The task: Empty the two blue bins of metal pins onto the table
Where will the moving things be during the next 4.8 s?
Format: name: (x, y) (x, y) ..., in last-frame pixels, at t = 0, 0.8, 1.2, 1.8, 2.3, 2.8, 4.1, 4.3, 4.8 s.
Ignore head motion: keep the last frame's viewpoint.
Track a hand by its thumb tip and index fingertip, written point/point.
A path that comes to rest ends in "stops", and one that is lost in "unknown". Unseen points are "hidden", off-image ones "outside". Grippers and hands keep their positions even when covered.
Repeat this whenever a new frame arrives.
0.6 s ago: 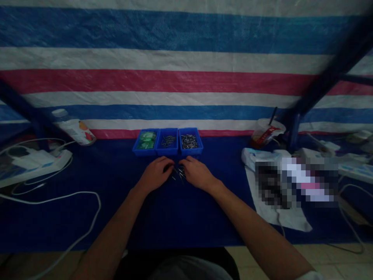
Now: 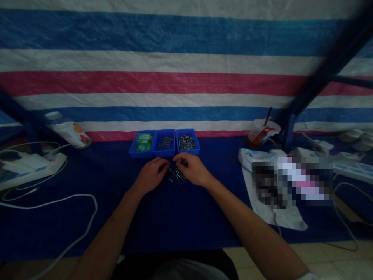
right hand: (179, 163)/(172, 160) (168, 240)/(170, 225) (182, 217)/(181, 219) (192, 201)/(187, 203) (166, 158)/(166, 152) (168, 153)/(166, 150) (169, 149)/(171, 155) (167, 153)/(168, 154) (170, 148)/(172, 157)

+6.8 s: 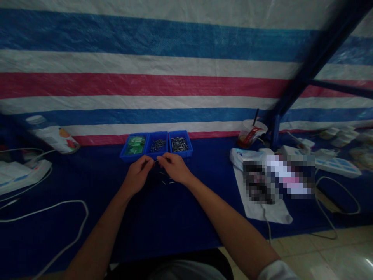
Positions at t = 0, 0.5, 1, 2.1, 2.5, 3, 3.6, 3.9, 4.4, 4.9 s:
thin metal pin: hidden hidden hidden (161, 161) (161, 161) (162, 156) (164, 151) (179, 148) (179, 144) hidden
left hand: (154, 160)/(153, 166) (133, 151)/(143, 156) (145, 155)/(147, 158) (160, 165)/(161, 165) (159, 165)/(160, 165) (155, 162)/(155, 165) (148, 157)/(151, 164) (147, 158)/(152, 164) (156, 162)/(157, 164) (162, 171)/(166, 171)
right hand: (157, 157)/(160, 166) (162, 152)/(166, 159) (164, 160)/(167, 163) (164, 160)/(160, 157) (161, 159)/(158, 155) (158, 167)/(148, 161) (166, 147)/(165, 149) (181, 141)/(184, 151) (180, 141)/(181, 146) (219, 177)/(221, 177)

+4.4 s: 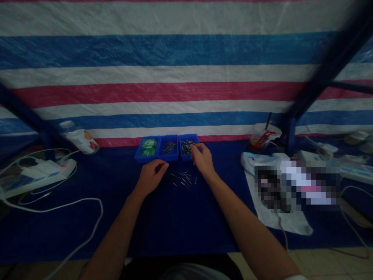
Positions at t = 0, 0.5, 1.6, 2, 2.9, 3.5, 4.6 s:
thin metal pin: hidden hidden (170, 160) (173, 162) (190, 149) hidden hidden
left hand: (168, 163)/(169, 166) (174, 173)/(176, 173) (166, 162)/(167, 162) (169, 165)/(168, 162) (165, 162)/(166, 160) (172, 167)/(173, 166) (169, 166)/(172, 165)
right hand: (191, 144)/(192, 149) (231, 181)/(232, 181) (173, 155)/(177, 165) (175, 155)/(179, 164) (190, 145)/(190, 151) (183, 172)/(181, 171) (179, 166)/(170, 159)

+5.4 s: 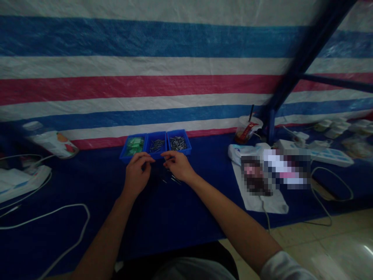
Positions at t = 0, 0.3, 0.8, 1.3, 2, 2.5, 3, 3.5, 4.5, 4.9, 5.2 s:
thin metal pin: (161, 158) (163, 156) (172, 147) (179, 148) hidden hidden hidden hidden hidden hidden hidden
left hand: (148, 161)/(155, 161) (154, 161)/(155, 161) (153, 161)/(155, 161) (154, 161)/(156, 161) (154, 162)/(156, 162) (156, 163)/(158, 163) (159, 165)/(162, 163) (162, 166)/(163, 164) (151, 157)/(154, 161) (149, 157)/(152, 160) (152, 159)/(154, 163)
right hand: (168, 161)/(159, 156) (165, 161)/(162, 154) (174, 143)/(173, 150) (179, 143)/(181, 151) (164, 161)/(163, 163) (174, 170)/(167, 167) (170, 163)/(160, 162) (163, 161)/(159, 159) (165, 152)/(166, 154) (166, 148)/(166, 155) (168, 166)/(168, 166)

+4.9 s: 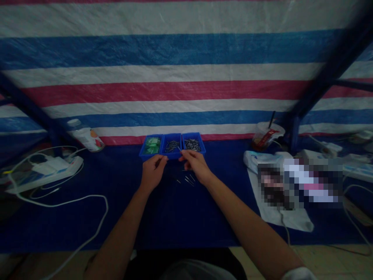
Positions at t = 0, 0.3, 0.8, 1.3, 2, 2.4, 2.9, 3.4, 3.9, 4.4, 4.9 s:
left hand: (165, 156)/(168, 160) (168, 159)/(169, 162) (174, 162)/(175, 169) (174, 163)/(174, 165) (155, 151)/(162, 155) (170, 170)/(171, 169) (167, 165)/(170, 166) (168, 166)/(171, 165) (171, 166)/(173, 166) (167, 162)/(170, 162) (146, 148)/(152, 149)
right hand: (182, 150)/(181, 156) (182, 167)/(181, 167) (179, 166)/(171, 161) (175, 158)/(178, 165) (179, 152)/(177, 156) (177, 173)/(174, 171) (174, 170)/(171, 171) (171, 182)/(174, 177) (176, 174)/(172, 172) (177, 178)/(170, 178) (174, 157)/(173, 155)

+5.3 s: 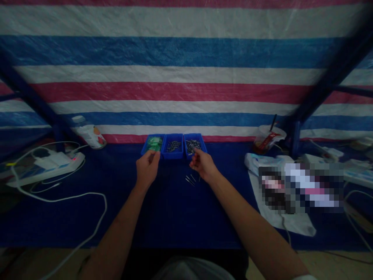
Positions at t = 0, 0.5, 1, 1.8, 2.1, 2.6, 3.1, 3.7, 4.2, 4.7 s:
thin metal pin: hidden hidden hidden hidden hidden hidden hidden (178, 164) (177, 163) (184, 158)
left hand: (159, 152)/(159, 157) (175, 167)/(176, 165) (176, 168)/(178, 165) (177, 168)/(178, 165) (177, 169)/(178, 166) (177, 169)/(178, 166) (177, 169)/(178, 166) (179, 168)/(181, 170) (178, 165)/(178, 168) (165, 154)/(166, 157)
right hand: (194, 148)/(195, 155) (194, 156)/(193, 159) (192, 168)/(191, 168) (191, 171)/(191, 166) (192, 170)/(191, 169) (195, 165)/(191, 166) (194, 169)/(190, 166) (182, 169)/(175, 165) (181, 167)/(173, 161) (184, 152)/(187, 162)

